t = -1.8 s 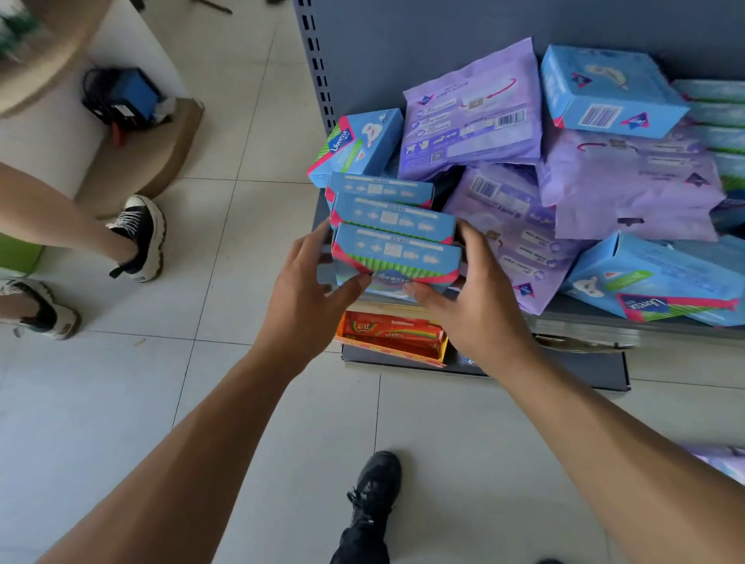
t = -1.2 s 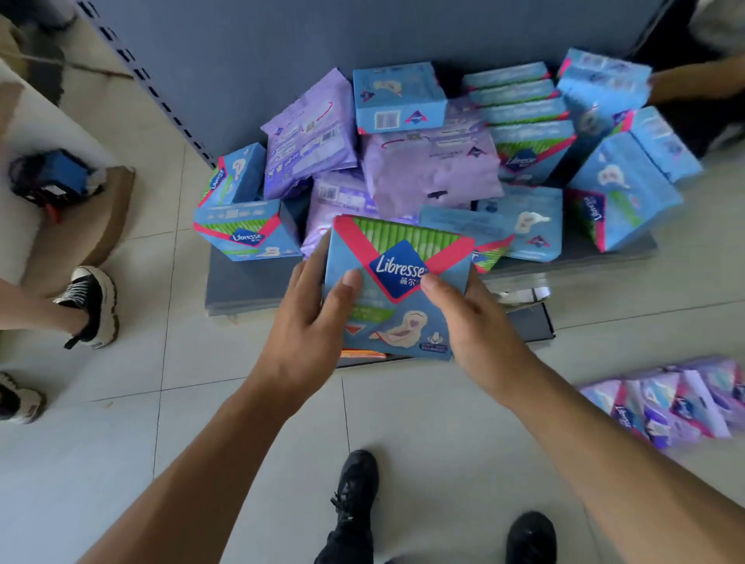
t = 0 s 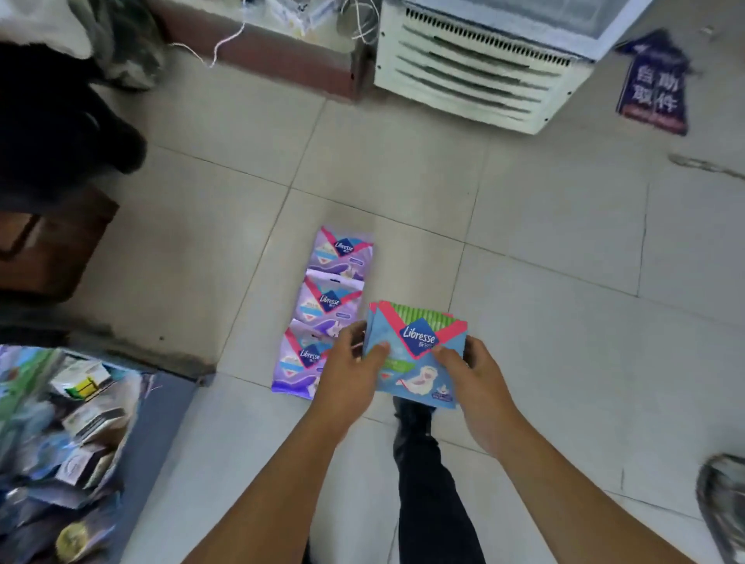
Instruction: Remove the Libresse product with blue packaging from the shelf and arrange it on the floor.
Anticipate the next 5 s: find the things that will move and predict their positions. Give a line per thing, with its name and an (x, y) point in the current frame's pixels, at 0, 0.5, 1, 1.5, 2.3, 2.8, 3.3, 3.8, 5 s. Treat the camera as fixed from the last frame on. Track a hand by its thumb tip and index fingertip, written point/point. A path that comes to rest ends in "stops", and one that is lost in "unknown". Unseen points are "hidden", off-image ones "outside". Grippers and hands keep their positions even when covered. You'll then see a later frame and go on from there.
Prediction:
pair of blue Libresse packs: (416, 354) (421, 272) stops
blue Libresse pack: outside outside outside outside outside outside outside outside (407, 307)
left hand: (384, 345)/(377, 327) (406, 267)/(407, 264) (409, 264)/(399, 262) (385, 274)/(383, 265) outside outside outside outside (392, 311)/(389, 303)
right hand: (433, 346)/(441, 336) (431, 273)/(429, 273) (426, 266)/(427, 271) (428, 290)/(431, 281) outside outside outside outside (416, 317)/(420, 316)

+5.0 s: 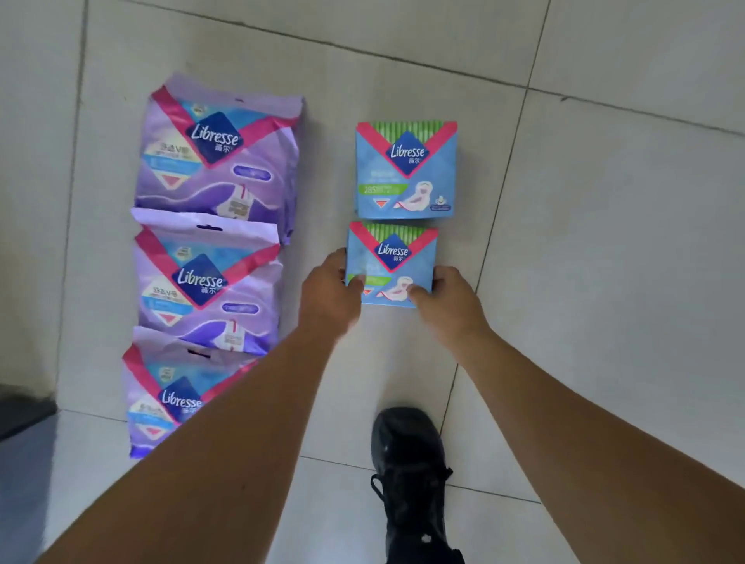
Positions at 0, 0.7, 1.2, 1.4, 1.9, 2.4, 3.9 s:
left hand: (360, 276)/(354, 255) (370, 195)/(352, 173) (353, 268)/(324, 238) (302, 320)/(296, 284) unknown
right hand: (411, 284)/(422, 277) (439, 195)/(443, 193) (440, 283)/(439, 296) (442, 341)/(439, 323) unknown

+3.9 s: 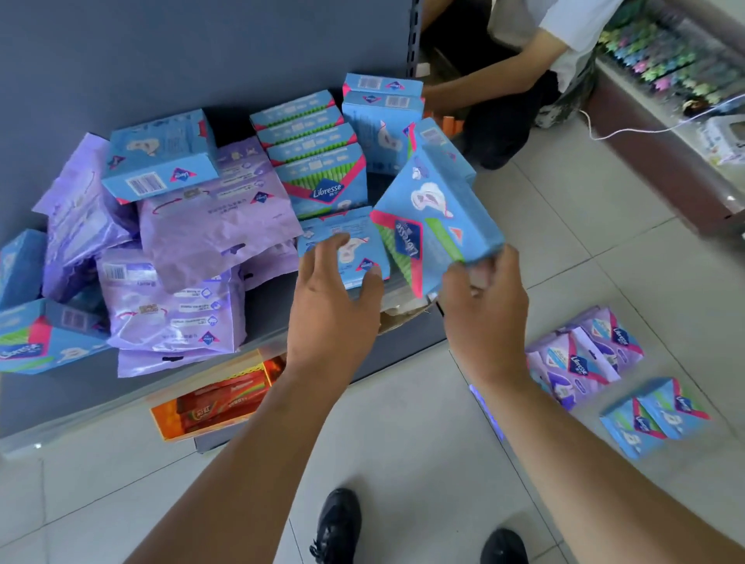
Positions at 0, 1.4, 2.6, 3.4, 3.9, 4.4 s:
blue Libresse pack: (434, 221) (737, 479) (645, 428) stops
blue Libresse pack: (442, 142) (442, 142) (442, 142) (442, 142) (430, 170) (397, 267)
left hand: (373, 263)/(350, 228) (734, 468)/(720, 442) (680, 418)/(674, 403) (421, 286)/(414, 255) (343, 296)/(334, 266) (375, 273)/(356, 256)
right hand: (456, 263)/(467, 251) outside (705, 447)/(707, 435) (467, 283)/(472, 239) (430, 193)/(455, 174) (416, 299)/(423, 288)

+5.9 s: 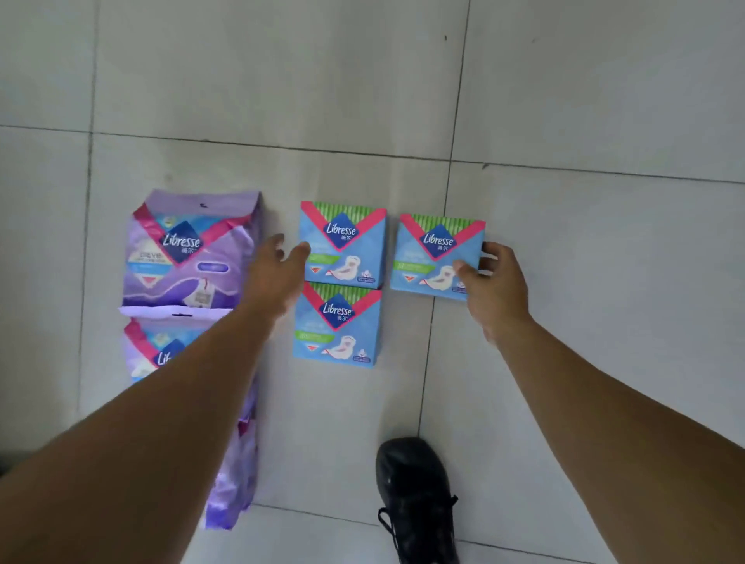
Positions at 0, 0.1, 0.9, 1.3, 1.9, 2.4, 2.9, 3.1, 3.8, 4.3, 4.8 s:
blue Libresse pack: (438, 256) (429, 253) (415, 257) (415, 257) (415, 257) (415, 257) (415, 257) (415, 257) (415, 257) (415, 257) hidden
blue Libresse pack: hidden hidden hidden hidden hidden hidden hidden hidden (443, 484) (446, 247) (429, 246)
left hand: (306, 243)/(285, 236) (316, 241)/(302, 240) outside unknown
right hand: (456, 262)/(473, 249) (447, 259)/(462, 246) outside unknown

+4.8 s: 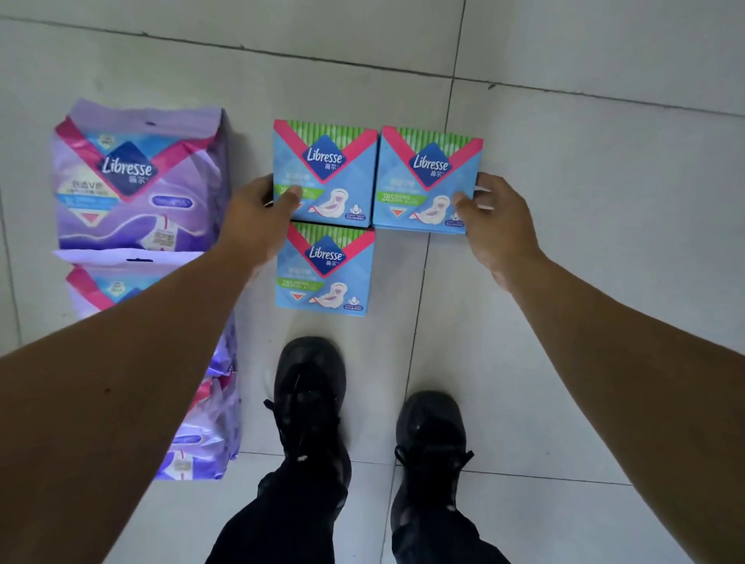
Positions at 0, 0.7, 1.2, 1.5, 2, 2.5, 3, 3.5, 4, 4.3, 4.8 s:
blue Libresse pack: hidden hidden hidden hidden hidden hidden hidden hidden (441, 307) (417, 269) (418, 265)
left hand: (296, 188)/(302, 187) outside/(3, 157) unknown
right hand: (457, 192)/(464, 181) (251, 234)/(265, 147) unknown

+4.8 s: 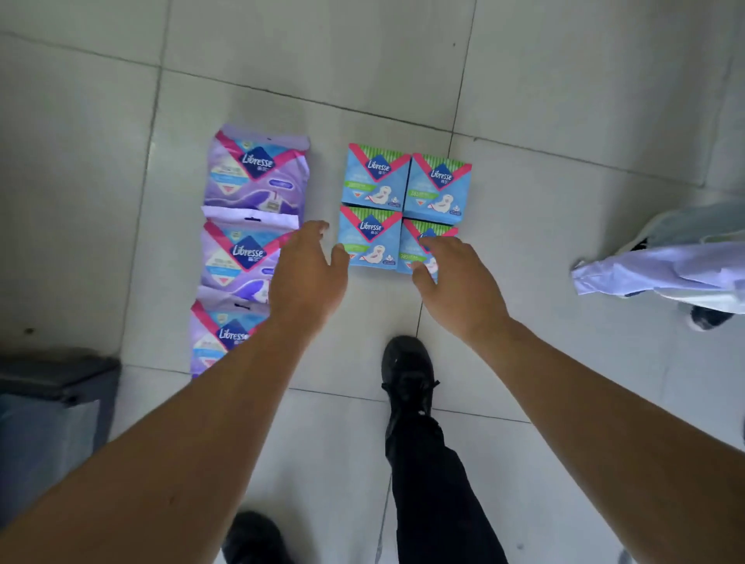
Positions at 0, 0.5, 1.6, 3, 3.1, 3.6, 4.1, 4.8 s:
blue Libresse pack: hidden hidden hidden (470, 333) (478, 281) (435, 242) (426, 237) (426, 237)

